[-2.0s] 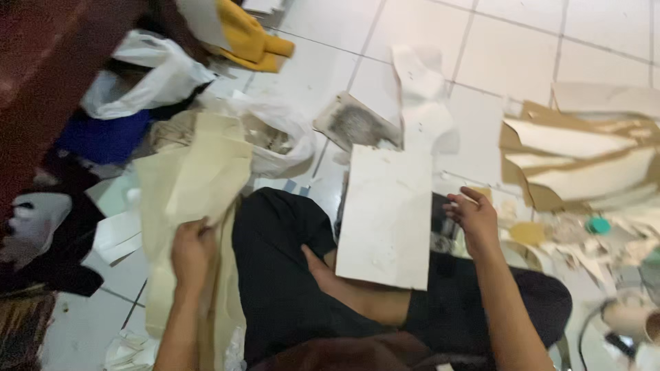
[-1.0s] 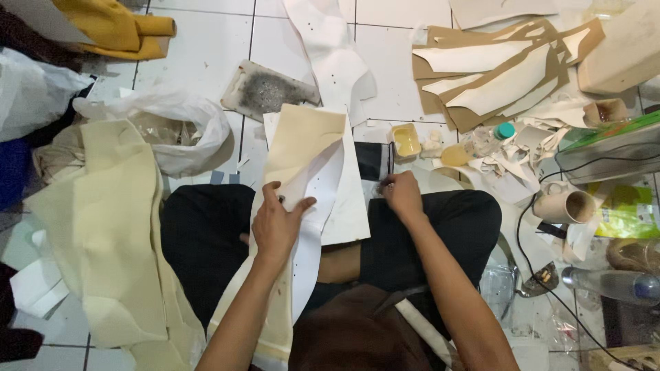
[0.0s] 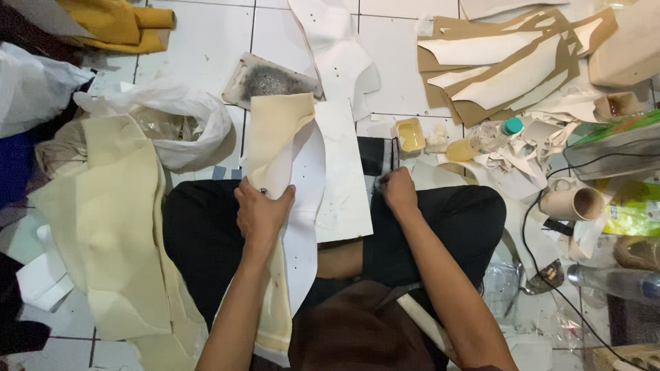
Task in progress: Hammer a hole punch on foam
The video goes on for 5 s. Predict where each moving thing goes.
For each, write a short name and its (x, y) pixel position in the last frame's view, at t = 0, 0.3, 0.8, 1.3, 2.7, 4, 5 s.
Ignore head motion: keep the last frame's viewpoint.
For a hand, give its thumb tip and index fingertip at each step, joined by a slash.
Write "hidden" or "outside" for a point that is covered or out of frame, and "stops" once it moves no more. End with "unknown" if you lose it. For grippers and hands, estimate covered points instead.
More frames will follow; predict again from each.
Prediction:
cream foam shoe upper with white lining: (287, 216) (293, 216) (304, 227) (317, 236) (318, 227) (305, 235) (290, 234)
left hand: (292, 194)/(247, 184) (293, 194)/(257, 190) (296, 198)/(279, 195) (301, 208)/(299, 207) (306, 243)/(314, 233) (294, 220)/(284, 215) (271, 223)/(281, 234)
right hand: (384, 189)/(383, 186) (385, 189)/(388, 187) (394, 178)/(390, 175) (339, 198)/(342, 191) (354, 208)/(358, 199) (373, 181)/(370, 175) (386, 187)/(386, 187)

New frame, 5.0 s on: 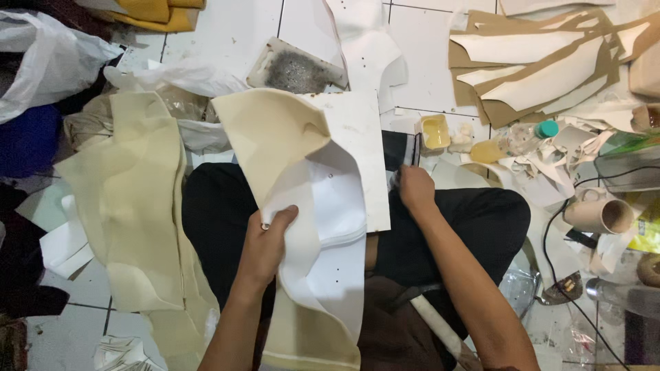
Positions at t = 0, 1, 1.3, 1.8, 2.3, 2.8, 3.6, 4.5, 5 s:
cream foam shoe upper with white lining: (309, 222) (314, 220) (310, 225) (313, 235) (316, 224) (325, 220) (319, 216) (308, 227) (313, 238)
left hand: (292, 208)/(301, 220) (313, 246)/(318, 222) (313, 253)/(316, 235) (323, 269)/(323, 237) (321, 262)/(324, 240) (333, 263)/(344, 245) (351, 240)/(343, 204) (346, 258)/(335, 224) (343, 255)/(324, 214)
right hand: (405, 182)/(404, 182) (359, 215)/(364, 215) (380, 216)/(378, 210) (373, 236)/(390, 211) (360, 224)/(358, 216) (372, 227)/(367, 219) (364, 244)/(424, 232) (370, 250)/(378, 242) (376, 253)/(413, 219)

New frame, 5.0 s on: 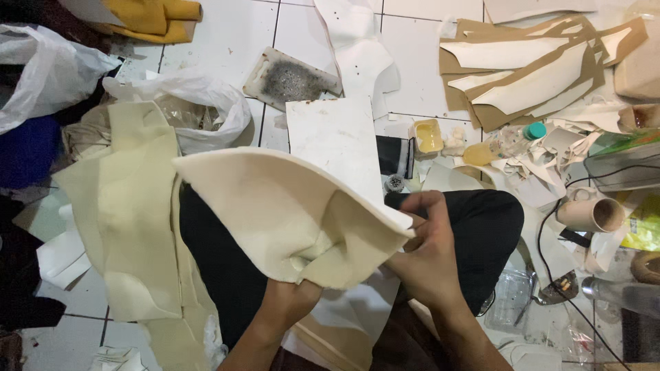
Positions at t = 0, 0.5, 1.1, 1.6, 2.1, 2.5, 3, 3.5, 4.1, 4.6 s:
cream foam shoe upper with white lining: (309, 239) (311, 221) (315, 219) (314, 219) (270, 181) (258, 190) (272, 200) (280, 207) (308, 216) (301, 222)
left hand: (339, 255)/(320, 215) (341, 244)/(314, 200) (323, 219)/(292, 202) (301, 211)/(305, 225) (284, 227)/(288, 237) (298, 270)/(292, 246) (291, 262)/(292, 241) (283, 256)/(279, 239) (305, 268)/(309, 254) (294, 260)/(300, 243)
right hand: (371, 252)/(406, 218) (358, 223)/(360, 213) (399, 188)/(400, 185) (399, 185)/(400, 179) (382, 231)/(382, 228) (359, 243)/(361, 237) (358, 243)/(361, 239) (363, 243)/(365, 240) (360, 248)/(361, 233) (355, 248)/(357, 244)

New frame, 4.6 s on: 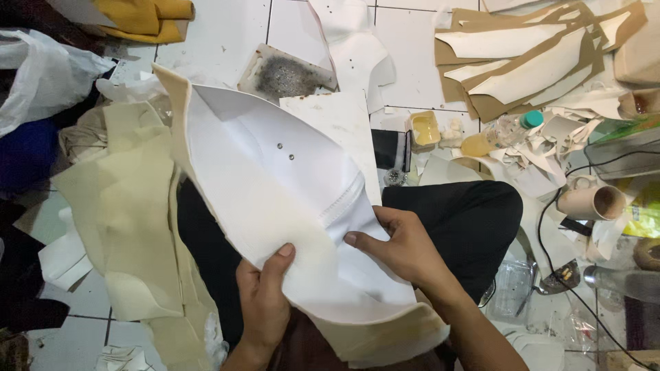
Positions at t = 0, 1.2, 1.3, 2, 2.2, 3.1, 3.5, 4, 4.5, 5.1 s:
cream foam shoe upper with white lining: (294, 216) (310, 196) (307, 184) (313, 174) (312, 168) (282, 175) (272, 165) (291, 164) (294, 186) (285, 185)
left hand: (288, 254)/(294, 238) (341, 229)/(280, 206) (335, 233)/(279, 213) (336, 227)/(294, 215) (329, 224)/(286, 206) (310, 225)/(298, 211) (306, 221)/(294, 204) (309, 231)/(256, 224) (302, 281)/(302, 266) (311, 272)/(308, 239)
right hand: (349, 242)/(351, 238) (332, 228)/(325, 211) (336, 218)/(334, 207) (397, 179)/(399, 178) (398, 176)/(401, 178) (403, 180)/(403, 181) (402, 176)/(405, 168) (346, 223)/(356, 219) (357, 243)/(360, 235) (358, 240)/(385, 228)

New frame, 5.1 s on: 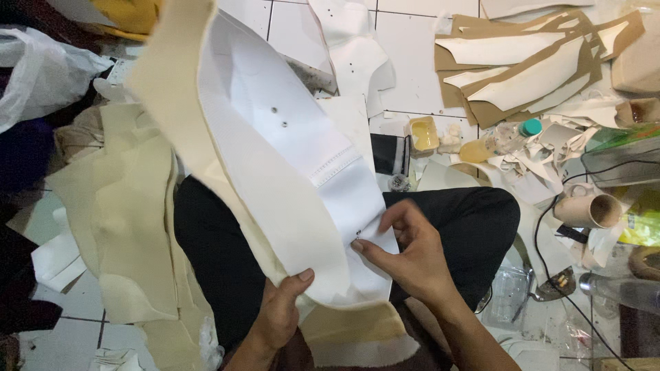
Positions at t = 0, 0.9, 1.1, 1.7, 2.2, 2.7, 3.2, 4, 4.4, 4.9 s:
cream foam shoe upper with white lining: (284, 191) (308, 205) (309, 196) (329, 205) (298, 232) (351, 217) (345, 212) (355, 209) (356, 208) (348, 212)
thin metal hole punch: hidden hidden hidden hidden hidden hidden (290, 149) (308, 148) (321, 150) (322, 147)
hammer with pale handle: hidden hidden hidden hidden hidden hidden hidden (437, 303) (464, 296) (345, 140)
left hand: (308, 279)/(306, 244) (263, 215)/(271, 192) (276, 204)/(280, 181) (297, 199)/(303, 186) (224, 215)/(261, 200) (276, 190)/(268, 172) (292, 147)/(295, 148) (314, 154)/(315, 156) (326, 160)/(323, 153) (330, 156)/(325, 154)
right hand: (356, 247)/(383, 236) (347, 264)/(345, 250) (357, 244)/(357, 240) (307, 306)/(310, 263) (317, 278)/(304, 232) (366, 220)/(395, 194) (318, 186)/(320, 154) (424, 346)/(432, 315) (465, 319)/(470, 295) (345, 153)/(342, 156)

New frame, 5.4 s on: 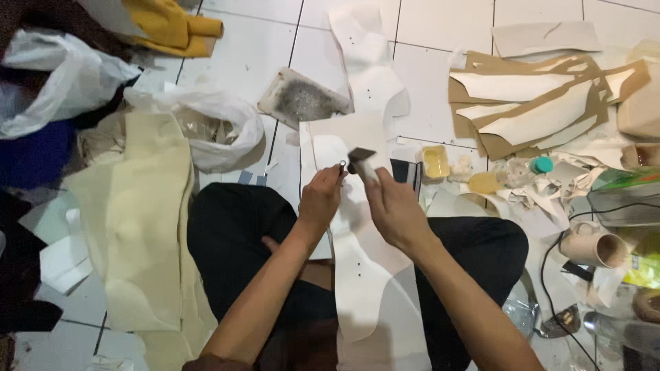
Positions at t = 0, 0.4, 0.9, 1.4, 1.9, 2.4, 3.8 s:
thin metal hole punch: (341, 168) (321, 170) (332, 176) (345, 184) (346, 179) (328, 170) (327, 187)
hammer with pale handle: (367, 170) (374, 200) (375, 197) (372, 196) (370, 175) (391, 192) (384, 211)
left hand: (347, 178)/(342, 174) (330, 175)/(330, 174) (335, 182)/(338, 180) (345, 190)/(348, 186) (347, 186)/(348, 183) (335, 177)/(335, 177) (335, 191)/(338, 189)
right hand: (366, 187)/(370, 196) (379, 213)/(376, 225) (379, 210)/(376, 223) (377, 207)/(376, 218) (373, 191)/(376, 200) (398, 201)/(388, 218) (386, 220)/(379, 231)

